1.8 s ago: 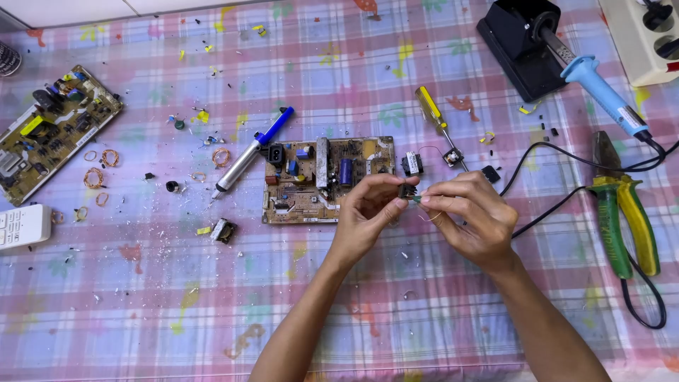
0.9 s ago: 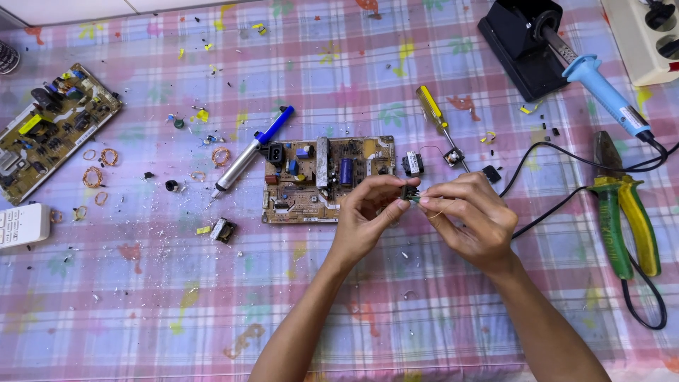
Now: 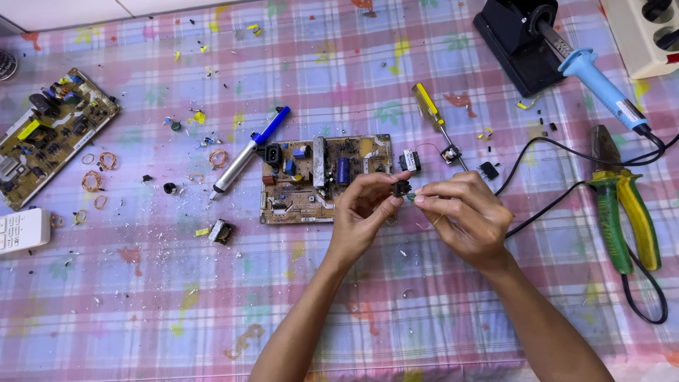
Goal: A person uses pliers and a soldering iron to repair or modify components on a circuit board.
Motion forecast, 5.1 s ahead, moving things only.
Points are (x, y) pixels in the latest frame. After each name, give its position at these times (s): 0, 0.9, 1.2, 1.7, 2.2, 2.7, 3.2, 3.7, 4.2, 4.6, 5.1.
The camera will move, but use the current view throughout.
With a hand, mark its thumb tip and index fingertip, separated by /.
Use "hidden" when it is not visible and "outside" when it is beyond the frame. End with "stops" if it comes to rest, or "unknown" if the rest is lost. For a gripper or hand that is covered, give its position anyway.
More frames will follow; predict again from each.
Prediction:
right hand: (419, 195)/(416, 204) (416, 196)/(413, 207) (422, 193)/(420, 196) (426, 188)/(406, 181) (416, 195)/(416, 195) (413, 198)/(413, 203) (415, 199)/(417, 201) (418, 195)/(414, 197) (413, 200)/(412, 205) stops

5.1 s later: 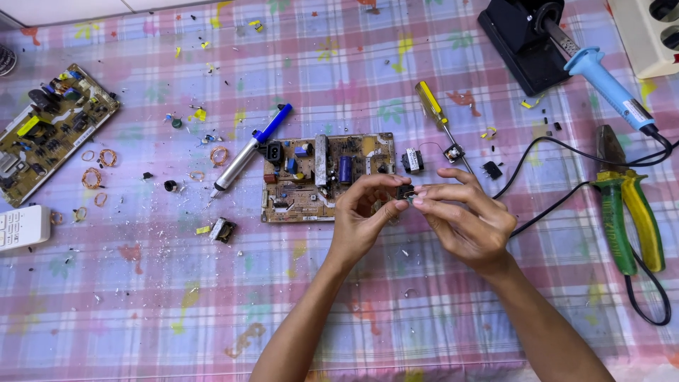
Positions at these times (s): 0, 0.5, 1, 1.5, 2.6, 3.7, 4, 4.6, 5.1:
small black coil component: (406, 191) (406, 191) (404, 191) (405, 192) (406, 193) (406, 191) (392, 186) (386, 186) (391, 179)
small green disc: hidden hidden hidden hidden hidden hidden (419, 177) (411, 193) (413, 185)
left hand: (411, 203)/(403, 185) (410, 198)/(403, 182) (411, 200)/(404, 185) (412, 199)/(405, 186) (410, 201)/(403, 185) (404, 196)/(399, 183) (397, 190)/(391, 176) stops
right hand: (418, 203)/(416, 208) (418, 198)/(415, 207) (417, 200)/(414, 207) (417, 199)/(414, 208) (415, 202)/(411, 209) (412, 191)/(414, 185) (422, 177)/(422, 170) (419, 191)/(418, 182) (418, 189)/(421, 178)

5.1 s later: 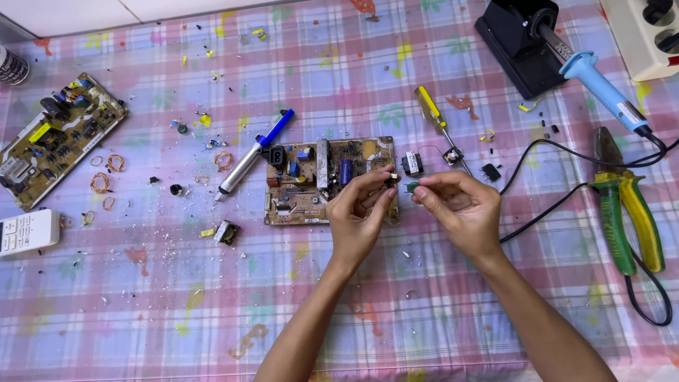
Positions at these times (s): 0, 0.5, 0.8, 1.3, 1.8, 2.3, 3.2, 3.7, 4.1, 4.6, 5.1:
small black coil component: (392, 180) (398, 185) (400, 187) (403, 191) (384, 179) (390, 180) (414, 190) (391, 185) (393, 183) (404, 191) (396, 183)
small green disc: (413, 187) (411, 187) (413, 187) (417, 195) (439, 177) hidden hidden hidden (442, 174) stops
left hand: (394, 189)/(389, 175) (400, 193)/(392, 182) (401, 195)/(394, 184) (404, 198)/(397, 186) (389, 188)/(376, 175) (394, 189)/(387, 179) (413, 200)/(410, 185) (400, 189)/(397, 174) (401, 191)/(392, 168) (412, 200)/(403, 178) (401, 193)/(392, 173)
right hand: (417, 190)/(421, 179) (417, 190)/(421, 182) (420, 184)/(420, 177) (425, 193)/(425, 186) (445, 176)/(444, 167) (417, 179)/(416, 173) (445, 177)/(437, 183) (455, 168)/(450, 162) (465, 160)/(460, 155) (481, 151)/(474, 149) (418, 182)/(424, 170)

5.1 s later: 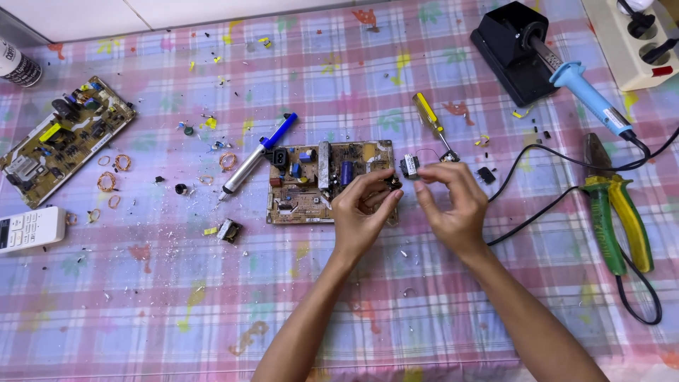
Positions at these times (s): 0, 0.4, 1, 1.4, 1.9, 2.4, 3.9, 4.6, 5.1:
small black coil component: (394, 183) (398, 185) (390, 187) (379, 176) (382, 179) (389, 178) (396, 186) (395, 185) (391, 180)
small green disc: (438, 175) (438, 175) (438, 175) (440, 176) (423, 175) (415, 176) (408, 184) (407, 186) hidden
left hand: (399, 193)/(390, 173) (400, 194)/(393, 176) (393, 192)/(391, 172) (388, 186)/(376, 163) (389, 186)/(377, 167) (392, 187)/(382, 165) (401, 194)/(388, 182) (400, 193)/(387, 180) (385, 182)/(389, 168)
right hand: (415, 182)/(420, 170) (410, 183)/(410, 179) (452, 155)/(460, 138) (437, 180)/(439, 170) (428, 173)/(424, 166) (420, 179)/(422, 168) (410, 185)/(411, 183) (409, 186)/(410, 189) (426, 172)/(422, 165)

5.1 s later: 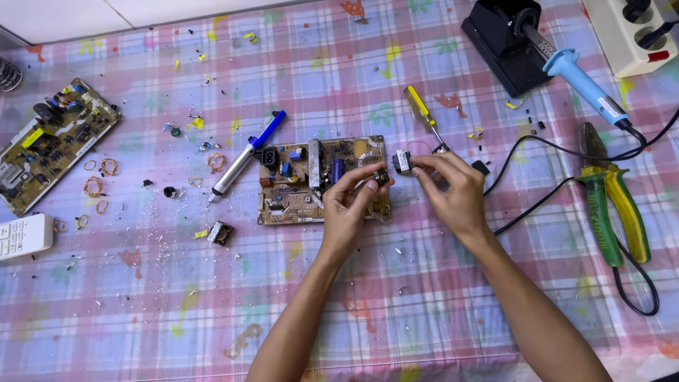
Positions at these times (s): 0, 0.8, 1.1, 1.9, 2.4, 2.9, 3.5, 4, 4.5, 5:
small black coil component: (381, 177) (388, 179) (391, 181) (388, 182) (390, 183) (377, 175) (364, 168) (357, 167) (346, 165) (347, 162)
green and yellow pliers: (607, 188) (607, 188) (607, 188) (607, 188) (607, 188) (607, 188) (607, 188) (607, 188) (615, 179) (673, 278)
left hand: (374, 180)/(378, 165) (387, 186)/(386, 171) (388, 188)/(386, 174) (393, 191)/(383, 169) (389, 190)/(385, 177) (375, 180)/(372, 177) (368, 177)/(351, 161) (360, 177)/(353, 160) (347, 172)/(342, 155) (349, 172)/(342, 156)
right hand: (417, 167)/(413, 161) (398, 186)/(398, 179) (404, 182)/(400, 181) (403, 188)/(397, 187) (407, 183)/(401, 181) (448, 172)/(428, 163) (468, 370)/(475, 379) (550, 225)/(537, 216) (610, 199)/(626, 209) outside

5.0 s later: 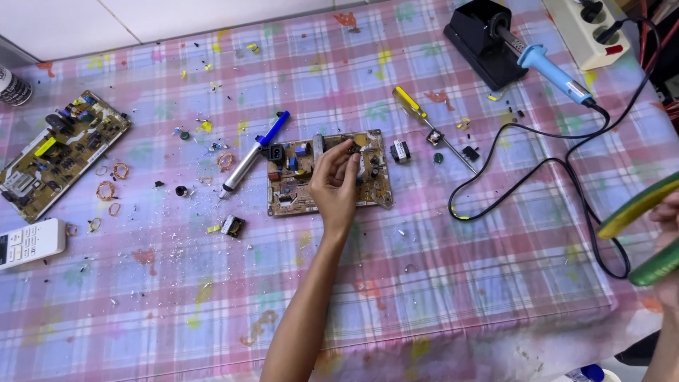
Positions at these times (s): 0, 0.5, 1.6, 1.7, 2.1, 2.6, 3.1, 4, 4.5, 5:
small black coil component: (354, 147) (356, 148) (348, 143) (346, 143) (333, 140) (348, 142) (348, 143) (350, 147) (372, 129) (393, 114)
green and yellow pliers: (647, 231) (443, 185) (416, 188) (411, 193) (412, 188) (407, 190) (407, 191) (409, 191) (424, 180) (440, 173)
left hand: (357, 156)/(350, 143) (353, 157)/(348, 143) (341, 152)/(340, 138) (338, 151)/(337, 137) (328, 149)/(325, 134) (339, 151)/(339, 135) (343, 151)/(346, 136) (351, 156)/(347, 140) (373, 136)/(370, 121) (395, 118)/(396, 105)
right hand: outside/(662, 198) (465, 239)/(449, 216) (437, 222)/(416, 217) (439, 221)/(423, 223) (447, 217)/(427, 220) (444, 220)/(424, 222) (438, 227)/(419, 225) (439, 229)/(409, 215) (434, 233)/(429, 215) (443, 208)/(420, 184)

